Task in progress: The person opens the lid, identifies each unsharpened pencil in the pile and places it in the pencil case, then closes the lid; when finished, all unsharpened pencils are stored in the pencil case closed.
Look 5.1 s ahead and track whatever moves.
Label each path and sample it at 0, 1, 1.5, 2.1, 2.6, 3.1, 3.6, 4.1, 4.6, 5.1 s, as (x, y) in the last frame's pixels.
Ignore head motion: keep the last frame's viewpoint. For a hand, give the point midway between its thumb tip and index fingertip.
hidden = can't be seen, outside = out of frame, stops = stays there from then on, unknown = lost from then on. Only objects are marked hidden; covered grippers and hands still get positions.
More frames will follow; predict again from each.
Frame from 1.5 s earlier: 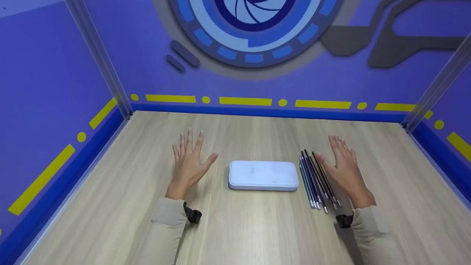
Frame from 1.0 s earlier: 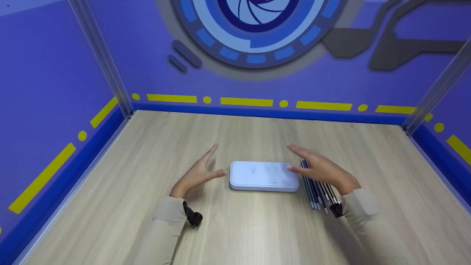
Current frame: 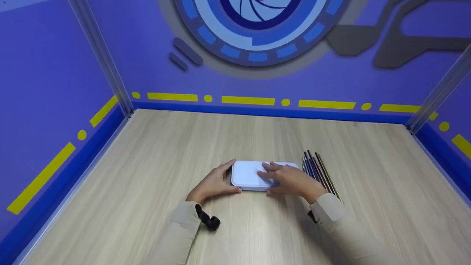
white pencil case with hinged lid: (266, 176) (265, 176) (265, 175) (265, 176) (266, 176) (267, 176) (267, 173) (266, 171) (266, 166) (265, 163)
right hand: (265, 186) (264, 185) (264, 186) (265, 184) (271, 179) (284, 170) (296, 160) (295, 156) (299, 141) (300, 136)

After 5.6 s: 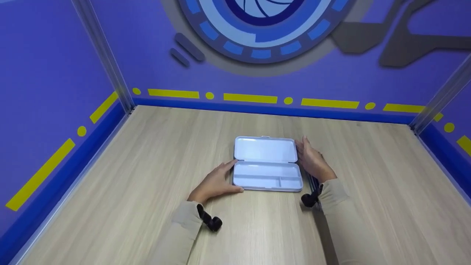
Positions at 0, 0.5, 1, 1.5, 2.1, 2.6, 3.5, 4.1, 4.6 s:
yellow pencil: (332, 179) (332, 179) (332, 179) (332, 179) (332, 179) (335, 181) (337, 181) (322, 167) (307, 160)
right hand: (302, 141) (300, 141) (302, 145) (321, 160) (333, 177) (333, 179) (335, 178) (326, 170) (311, 165)

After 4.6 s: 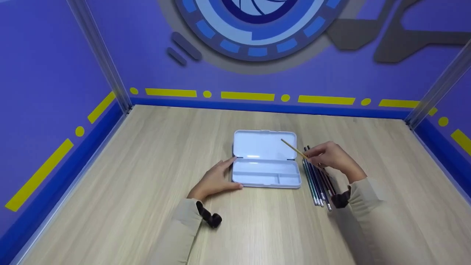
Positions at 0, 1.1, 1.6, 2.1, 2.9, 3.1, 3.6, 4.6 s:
yellow pencil: (304, 155) (271, 159) (268, 160) hidden hidden hidden hidden hidden
right hand: (309, 161) (273, 161) (270, 163) (272, 163) (304, 161) (313, 161) (326, 169) (328, 172)

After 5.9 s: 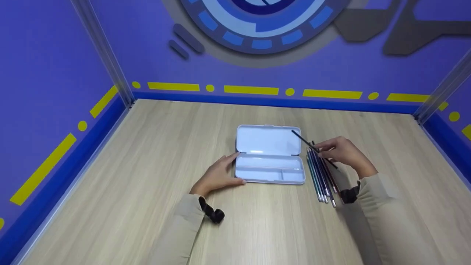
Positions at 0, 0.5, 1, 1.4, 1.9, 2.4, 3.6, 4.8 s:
dark purple pencil: (315, 149) (298, 148) (282, 151) (274, 154) (269, 164) stops
right hand: (319, 154) (304, 152) (286, 155) (278, 158) (274, 160) (281, 158) (321, 160) (330, 169)

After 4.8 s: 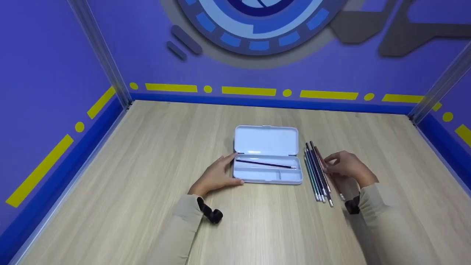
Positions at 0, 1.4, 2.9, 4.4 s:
red pencil: (329, 173) (317, 157) (272, 149) (267, 162)
right hand: (327, 169) (315, 154) (271, 151) (292, 156)

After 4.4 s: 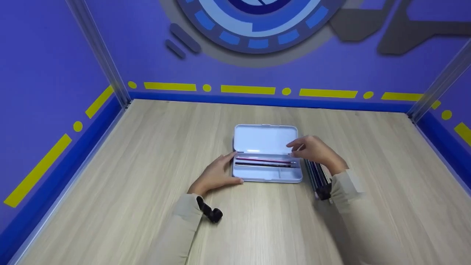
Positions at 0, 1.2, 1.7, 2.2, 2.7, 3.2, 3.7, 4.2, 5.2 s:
black striped pencil: hidden (321, 166) (323, 165) (325, 166) (325, 164) (319, 153) (302, 142) (286, 142) (271, 153)
right hand: (292, 154) (321, 164) (323, 166) (325, 167) (324, 165) (320, 156) (307, 148) (290, 148) (275, 157)

